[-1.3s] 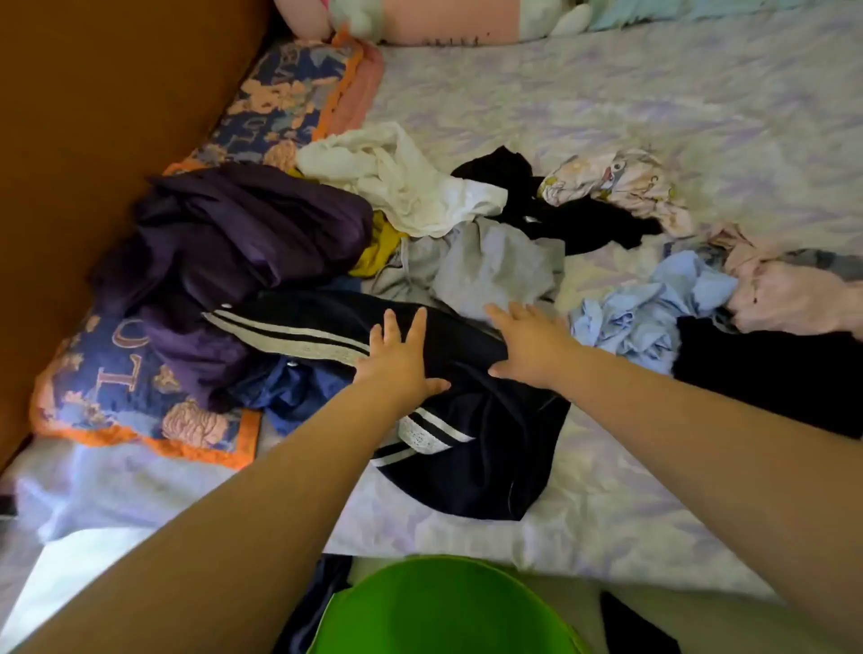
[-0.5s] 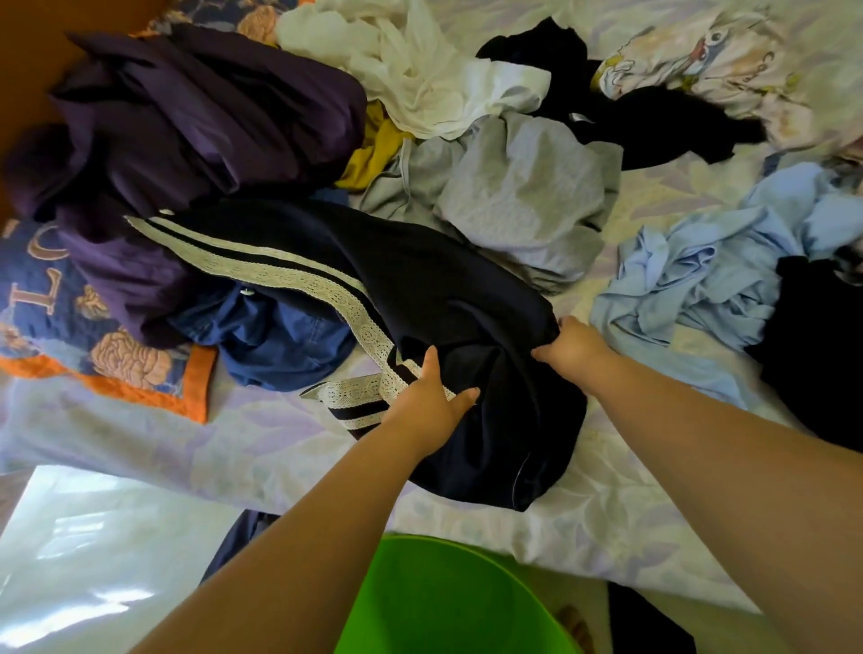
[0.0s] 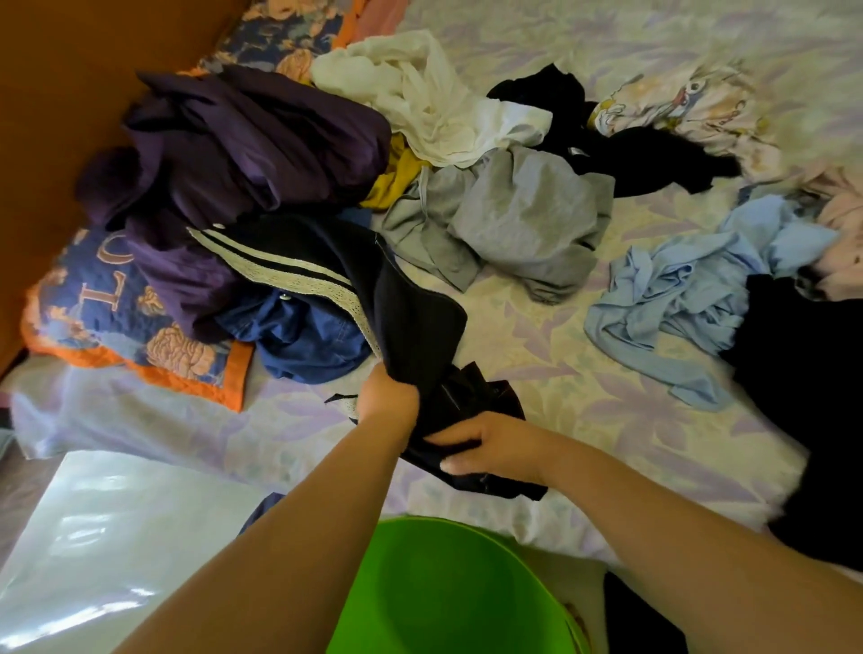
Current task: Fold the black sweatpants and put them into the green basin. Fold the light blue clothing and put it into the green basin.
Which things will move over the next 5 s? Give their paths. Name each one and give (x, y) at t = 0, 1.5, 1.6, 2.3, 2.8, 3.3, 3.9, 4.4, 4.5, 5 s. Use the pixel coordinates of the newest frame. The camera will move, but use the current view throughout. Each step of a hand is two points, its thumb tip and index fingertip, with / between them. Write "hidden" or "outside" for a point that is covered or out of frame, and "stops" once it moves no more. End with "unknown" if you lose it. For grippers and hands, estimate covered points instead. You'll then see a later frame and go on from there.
black sweatpants with white stripes: (411, 351) (362, 477) (376, 492) (369, 534) (387, 570) (461, 616) stops
left hand: (412, 375)/(403, 360) (270, 572)/(302, 528) unknown
right hand: (438, 459)/(417, 444) (337, 543)/(300, 468) (338, 555)/(321, 533) outside/(327, 650) outside (414, 643)/(429, 615) (402, 576)/(412, 541) (587, 445)/(586, 428) (633, 416)/(632, 398) (690, 330)/(686, 317)

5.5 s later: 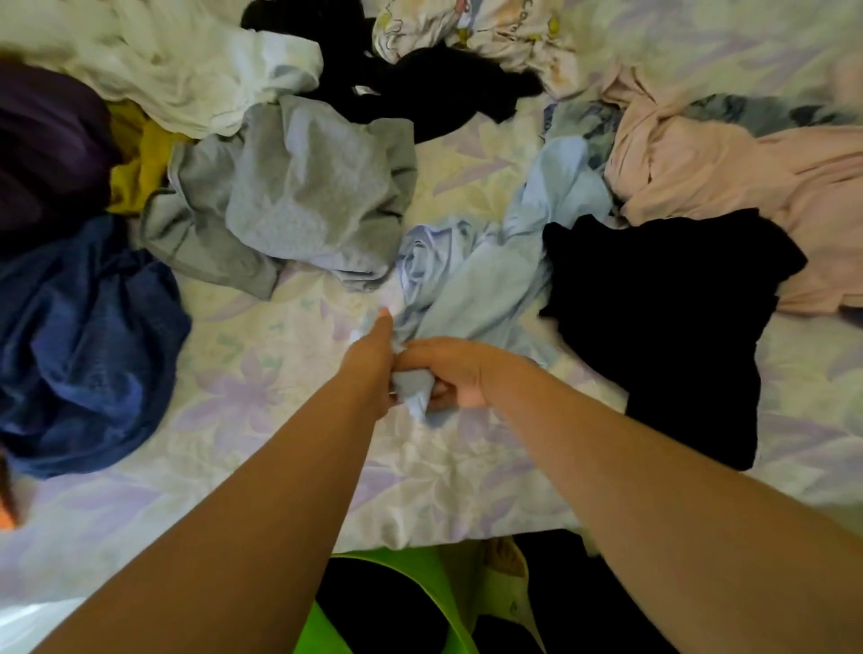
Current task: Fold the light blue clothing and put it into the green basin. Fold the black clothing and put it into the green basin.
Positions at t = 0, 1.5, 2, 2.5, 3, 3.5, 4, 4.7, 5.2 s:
light blue garment: (479, 276) (407, 406) (386, 428) (296, 530) (286, 579) (285, 618) (284, 653) (387, 623) (387, 623)
left hand: (392, 312)/(409, 336) (332, 337)/(340, 340) (319, 454)/(295, 421) outside outside unknown
right hand: (390, 367)/(392, 375) (427, 374)/(429, 309) (421, 425)/(422, 396) unknown

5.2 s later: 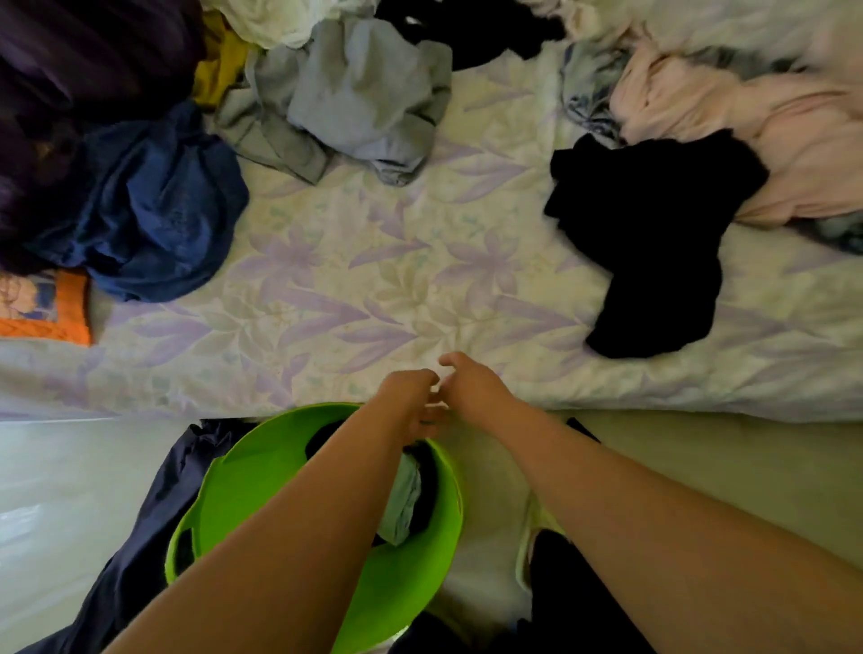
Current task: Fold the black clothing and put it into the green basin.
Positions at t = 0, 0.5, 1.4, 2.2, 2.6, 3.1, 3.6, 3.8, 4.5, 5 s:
black garment with small white logo: (627, 202) (627, 202) (592, 188) (463, 261) (418, 297) (374, 356) (371, 476) (374, 505) stops
black garment with pink 'Lucky' lettering: (663, 290) (663, 290) (663, 290) (663, 290) (663, 290) (663, 290) (663, 290) (663, 290) (663, 290) (611, 274)
left hand: (445, 377)/(449, 380) (636, 272)/(631, 280) (626, 208)/(622, 216) (454, 205)/(476, 197) unknown
right hand: (452, 382)/(448, 354) (704, 248)/(747, 225) (646, 220)/(649, 213) (531, 252)/(526, 241) (462, 232)/(457, 236) (354, 314)/(335, 338) (363, 434)/(378, 421) (347, 437)/(358, 419) (467, 307)/(466, 292) (685, 201)/(699, 177)

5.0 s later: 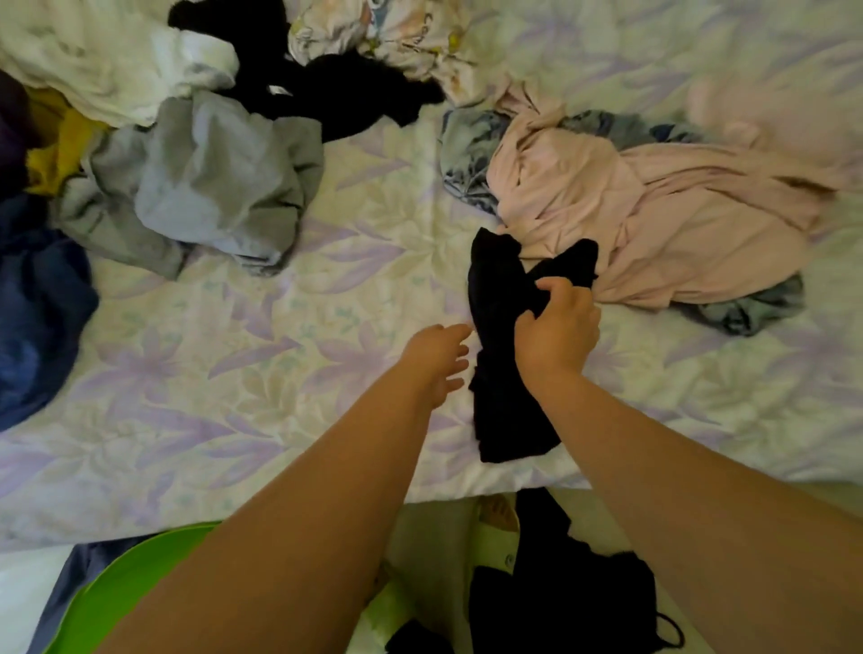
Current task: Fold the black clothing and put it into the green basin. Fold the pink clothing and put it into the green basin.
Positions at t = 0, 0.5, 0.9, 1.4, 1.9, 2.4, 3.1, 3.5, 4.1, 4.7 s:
black garment with pink 'Lucky' lettering: (510, 344) (503, 358) (437, 266) (368, 240) (382, 320) (386, 344) (154, 602) (177, 633) (258, 610) hidden
left hand: (473, 322)/(448, 331) (488, 276)/(479, 307) (347, 176)/(354, 190) (278, 235)/(272, 264) (311, 297)/(297, 313) (351, 335)/(332, 354) (130, 548)/(140, 556) (155, 591)/(166, 595) (269, 457)/(270, 446) (494, 333)/(477, 321)
right hand: (536, 310)/(550, 281) (498, 335)/(495, 312) (478, 188)/(476, 182) (484, 230)/(469, 219) (471, 270)/(468, 257) (413, 332)/(427, 304) (150, 583)/(154, 569) (173, 601)/(186, 575) (289, 466)/(280, 433) (562, 317)/(567, 287)

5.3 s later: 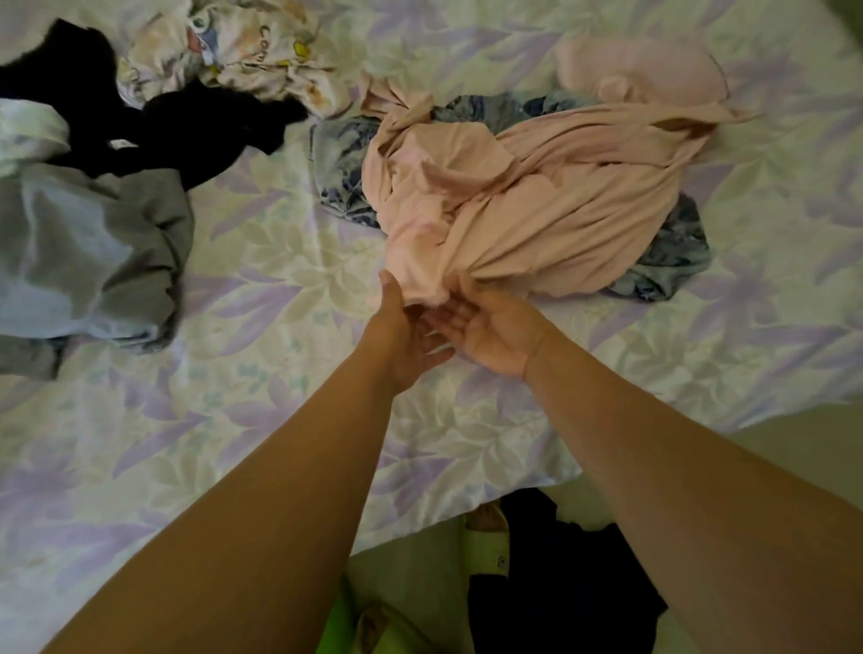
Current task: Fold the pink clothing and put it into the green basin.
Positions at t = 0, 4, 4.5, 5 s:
pink garment: (526, 202) hidden outside outside

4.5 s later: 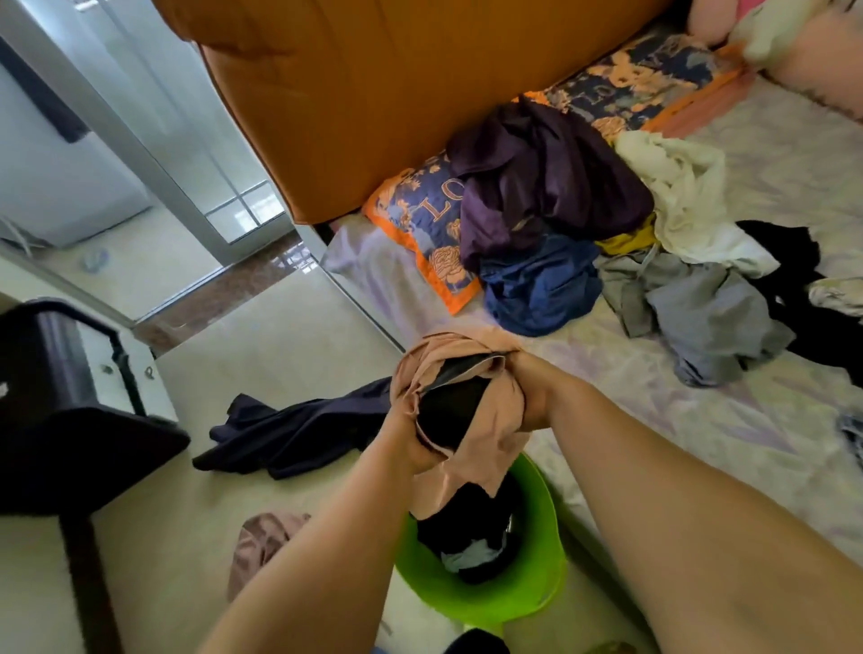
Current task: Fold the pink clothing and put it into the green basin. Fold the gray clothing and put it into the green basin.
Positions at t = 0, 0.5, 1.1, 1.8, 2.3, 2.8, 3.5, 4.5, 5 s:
pink garment: (461, 405) (478, 522) (478, 522) (478, 522) (478, 522) (478, 522) (478, 522) (478, 522) hidden
gray garment: (694, 313) (694, 313) (694, 313) (694, 313) (691, 328) (652, 392) (641, 405) (464, 418) (478, 526)
left hand: (427, 371)/(449, 386) (438, 436)/(438, 450) (552, 389)/(544, 398) (659, 355)/(650, 361) (672, 335)/(656, 349) (668, 418)/(659, 420) (649, 347)/(628, 373) unknown
right hand: (477, 342)/(464, 377) (493, 423)/(498, 426) (561, 392)/(556, 401) (709, 342)/(710, 345) (707, 362)/(717, 360) (697, 420)/(699, 428) (649, 367)/(642, 366) (477, 391)/(465, 369) (474, 453)/(489, 439)

